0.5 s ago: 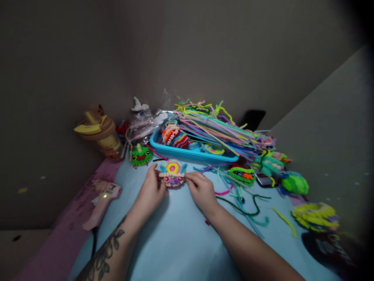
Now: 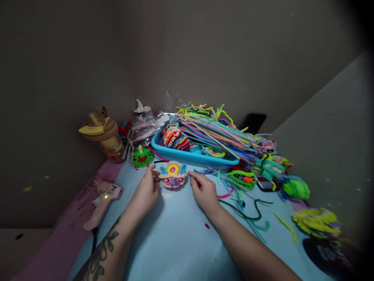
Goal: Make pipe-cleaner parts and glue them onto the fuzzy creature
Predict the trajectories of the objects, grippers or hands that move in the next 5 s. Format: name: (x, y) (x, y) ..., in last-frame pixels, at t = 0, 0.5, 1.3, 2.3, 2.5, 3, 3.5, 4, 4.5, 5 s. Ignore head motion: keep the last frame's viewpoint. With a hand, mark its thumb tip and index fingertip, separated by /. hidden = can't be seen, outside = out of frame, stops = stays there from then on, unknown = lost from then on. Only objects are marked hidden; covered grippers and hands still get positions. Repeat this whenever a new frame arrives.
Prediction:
purple pipe cleaner: (209, 171) (209, 171) (198, 184) (192, 177) (184, 201) (191, 179) (207, 168) (178, 161) (191, 149) (204, 158)
left hand: (157, 183)/(157, 166) (150, 180)/(153, 166) (148, 181)/(151, 163) (167, 184)/(171, 174) (179, 203)/(192, 199) (167, 171)/(165, 176) (207, 173)/(201, 162) (193, 167)/(192, 170) (196, 169)/(196, 166) (203, 179)/(208, 171)
right hand: (193, 179)/(187, 173) (189, 184)/(181, 174) (197, 174)/(191, 176) (204, 174)/(193, 175) (188, 191)/(180, 195) (212, 180)/(209, 185) (215, 171)/(212, 176) (204, 174)/(196, 172) (198, 182)/(197, 186) (201, 170)/(203, 176)

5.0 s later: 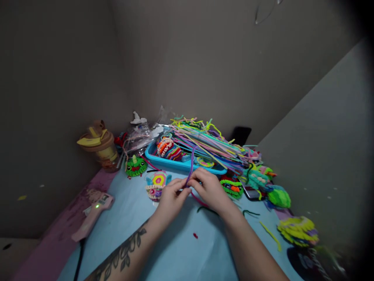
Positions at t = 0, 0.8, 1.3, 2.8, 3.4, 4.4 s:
purple pipe cleaner: (192, 169) (194, 170) (198, 169) (195, 192) (184, 191) (185, 186)
left hand: (191, 189)/(195, 181) (189, 185)/(192, 184) (193, 187)/(191, 190) (184, 181)/(183, 183) (179, 178)/(179, 180) (187, 181)/(187, 185)
right hand: (189, 180)/(191, 186) (187, 180)/(187, 184) (192, 175)/(193, 177) (184, 186)/(180, 185) (188, 185)/(177, 185) (184, 180)/(184, 178)

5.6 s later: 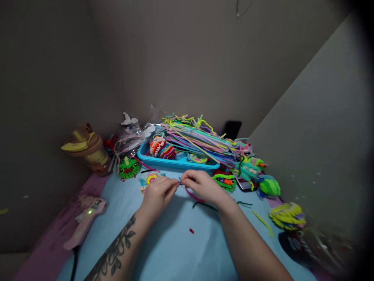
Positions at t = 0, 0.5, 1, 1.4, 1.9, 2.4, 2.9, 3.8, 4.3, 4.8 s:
purple pipe cleaner: (182, 183) (178, 187) (174, 189) (173, 178) (178, 171) (174, 176) (178, 179) (174, 189) (173, 181) (170, 185)
left hand: (177, 185)/(180, 185) (171, 177)/(173, 179) (175, 180)/(175, 185) (175, 183)/(178, 185) (175, 182)/(178, 181) (175, 179)/(175, 187) (175, 183)/(178, 183) (176, 180)/(174, 188) (175, 181)/(176, 183) (173, 180)/(174, 186)
right hand: (183, 181)/(181, 186) (178, 182)/(175, 185) (176, 183)/(179, 185) (176, 183)/(182, 183) (178, 179)/(184, 181) (178, 179)/(175, 179) (178, 180)/(176, 180) (180, 182)/(174, 180) (180, 179)/(176, 178) (175, 187)/(171, 180)

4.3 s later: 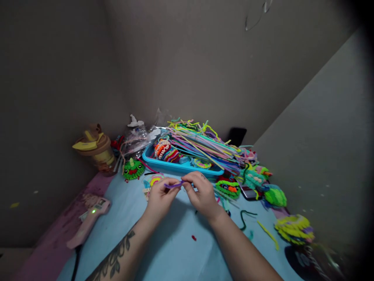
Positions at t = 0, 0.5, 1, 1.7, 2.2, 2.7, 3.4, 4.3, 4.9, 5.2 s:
purple pipe cleaner: (178, 185) (175, 189) (188, 180) (184, 186) (185, 184) (183, 183) (183, 181) (183, 188) (179, 180) (183, 182)
left hand: (180, 185)/(181, 187) (178, 184)/(178, 189) (185, 194)/(188, 201) (181, 187)/(180, 193) (179, 188)/(181, 190) (181, 180)/(182, 191) (182, 185)/(179, 191) (180, 187)/(186, 182) (175, 181)/(175, 185) (184, 187)/(180, 195)
right hand: (185, 182)/(181, 181) (180, 191)/(176, 184) (186, 184)/(189, 187) (184, 189)/(177, 184) (183, 186)/(184, 190) (185, 181)/(187, 185) (182, 182)/(185, 180) (183, 188)/(188, 192) (177, 184)/(179, 182) (182, 184)/(184, 186)

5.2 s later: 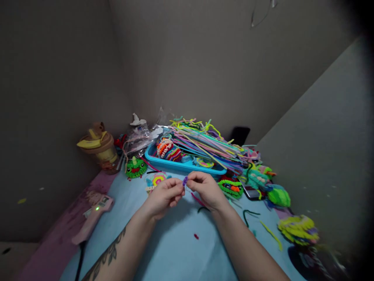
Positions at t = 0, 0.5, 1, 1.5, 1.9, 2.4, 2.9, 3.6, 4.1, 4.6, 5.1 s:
left hand: (187, 186)/(183, 193) (187, 184)/(185, 188) (186, 182)/(184, 192) (186, 181)/(185, 189) (185, 182)/(183, 190) (188, 183)/(187, 192) (184, 182)/(182, 190) (183, 182)/(183, 186) (187, 183)/(184, 191) (187, 182)/(186, 187) (183, 179)/(182, 190)
right hand: (184, 183)/(187, 184) (185, 179)/(186, 182) (186, 179)/(188, 182) (185, 178)/(187, 182) (187, 177)/(188, 180) (189, 177)/(191, 183) (185, 179)/(186, 182) stops

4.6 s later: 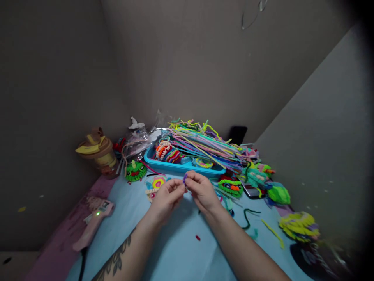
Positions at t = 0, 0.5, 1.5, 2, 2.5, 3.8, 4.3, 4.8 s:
left hand: (186, 184)/(185, 188) (182, 181)/(182, 192) (181, 181)/(182, 187) (179, 186)/(182, 186) (183, 184)/(182, 192) (178, 183)/(180, 188) (181, 183)/(181, 190) (183, 181)/(180, 191)

